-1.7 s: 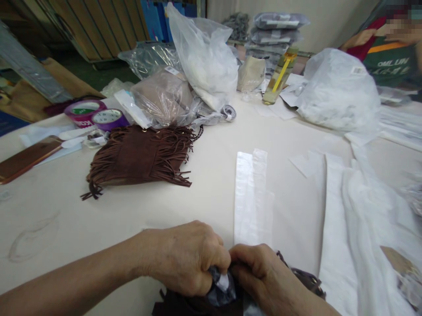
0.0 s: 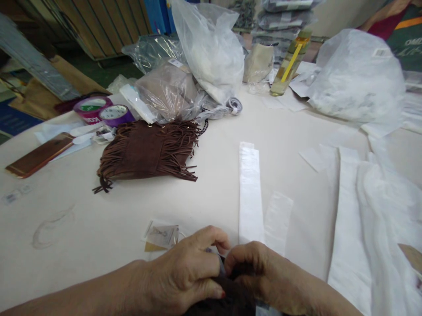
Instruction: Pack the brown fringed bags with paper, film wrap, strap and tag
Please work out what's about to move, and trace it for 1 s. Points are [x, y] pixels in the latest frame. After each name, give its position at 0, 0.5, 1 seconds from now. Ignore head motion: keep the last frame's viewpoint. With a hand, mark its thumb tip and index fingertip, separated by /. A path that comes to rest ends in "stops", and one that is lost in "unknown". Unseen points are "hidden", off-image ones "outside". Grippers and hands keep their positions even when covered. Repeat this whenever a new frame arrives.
brown fringed bag: [228, 300] [226, 311] outside
left hand: [221, 289]/[215, 297] [221, 281]/[216, 284] [239, 274]/[258, 269]
right hand: [238, 294]/[226, 293] [244, 279]/[227, 284] [292, 278]/[276, 254]

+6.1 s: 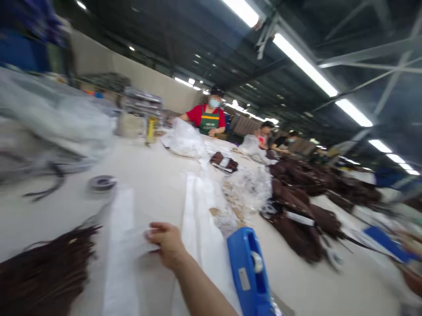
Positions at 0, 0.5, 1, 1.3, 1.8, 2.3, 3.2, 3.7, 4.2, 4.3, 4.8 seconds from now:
brown fringed bag: [41, 281] outside outside outside outside [53, 290] [138, 268] [140, 268] [141, 270] [140, 271] [136, 267]
right hand: [142, 234]/[148, 225] [163, 185]/[156, 188] outside/[127, 283] [113, 308]/[120, 286] [13, 310]/[21, 307] [71, 239]/[91, 216] [141, 296]/[144, 280] [139, 268]/[143, 258] [141, 268]/[141, 260] [142, 268]/[141, 259] [163, 304]/[164, 284]

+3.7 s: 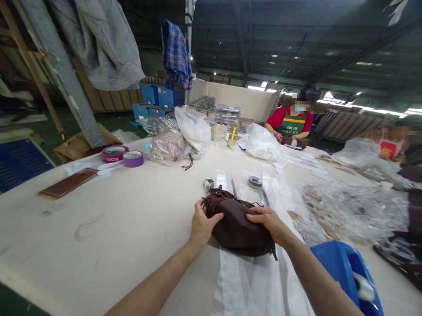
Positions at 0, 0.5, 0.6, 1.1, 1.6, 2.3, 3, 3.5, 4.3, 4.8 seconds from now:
left hand: [222, 214]/[206, 201] [194, 189]/[190, 186] [197, 194]/[194, 191] [217, 212]/[213, 205] [218, 211]/[215, 205] [215, 206]/[214, 209] unknown
right hand: [246, 218]/[245, 216] [246, 220]/[243, 217] [246, 220]/[242, 217] [262, 247]/[258, 240] [261, 238]/[265, 235] [266, 229]/[269, 227] [267, 226]/[263, 230] [263, 227]/[266, 229] [261, 230]/[263, 229] [258, 231]/[261, 224]

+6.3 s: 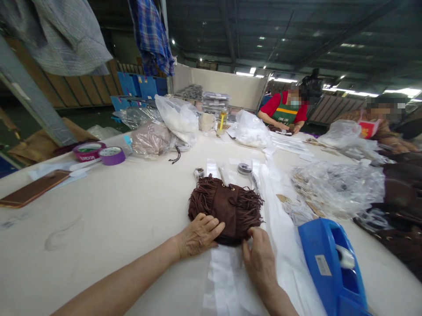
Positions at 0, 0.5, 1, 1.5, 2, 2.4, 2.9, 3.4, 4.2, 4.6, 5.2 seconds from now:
brown fringed bag: [226, 209] [223, 209] [222, 205] [224, 210] [218, 209] [217, 210] [219, 209] [220, 209] [219, 209] [220, 206] [223, 207]
left hand: [217, 247]/[224, 227] [216, 244]/[222, 221] [218, 228]/[224, 217] [221, 246]/[225, 229] [193, 215]/[196, 202] [194, 217]/[194, 204] [194, 213]/[192, 209] [198, 212]/[195, 207] [189, 212]/[186, 210] [188, 219]/[198, 209] [213, 221]/[222, 212]
right hand: [249, 241]/[246, 235] [241, 244]/[231, 240] [235, 246]/[225, 234] [231, 244]/[223, 241] [222, 226]/[218, 214] [221, 217]/[223, 212] [222, 227]/[222, 223] [224, 222]/[228, 219] [222, 232]/[213, 230] [215, 232]/[210, 231] [251, 233]/[252, 223]

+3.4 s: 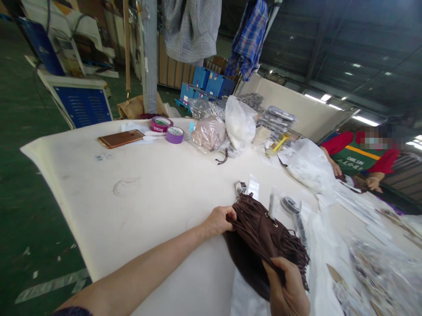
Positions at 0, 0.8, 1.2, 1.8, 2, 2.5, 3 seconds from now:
left hand: [235, 230]/[233, 222] [225, 224]/[224, 221] [229, 235]/[240, 230] [248, 251]/[262, 247] [250, 250]/[262, 246] [252, 252]/[265, 246] [252, 255]/[271, 257]
right hand: [267, 265]/[270, 263] [258, 273]/[248, 263] [254, 270]/[245, 261] [292, 297]/[297, 285] [295, 296]/[299, 279] [296, 290]/[305, 294] [296, 295]/[303, 289]

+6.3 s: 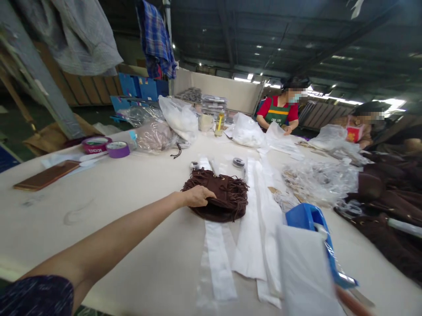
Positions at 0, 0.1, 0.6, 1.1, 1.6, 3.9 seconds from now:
folded white paper pad: hidden [228, 255] [217, 216] [229, 214] [224, 217] hidden
left hand: [204, 202]/[216, 202] [204, 200]/[215, 201] [209, 199]/[215, 200] [209, 213]/[217, 205] [210, 215]/[218, 205] [208, 182]/[207, 176]

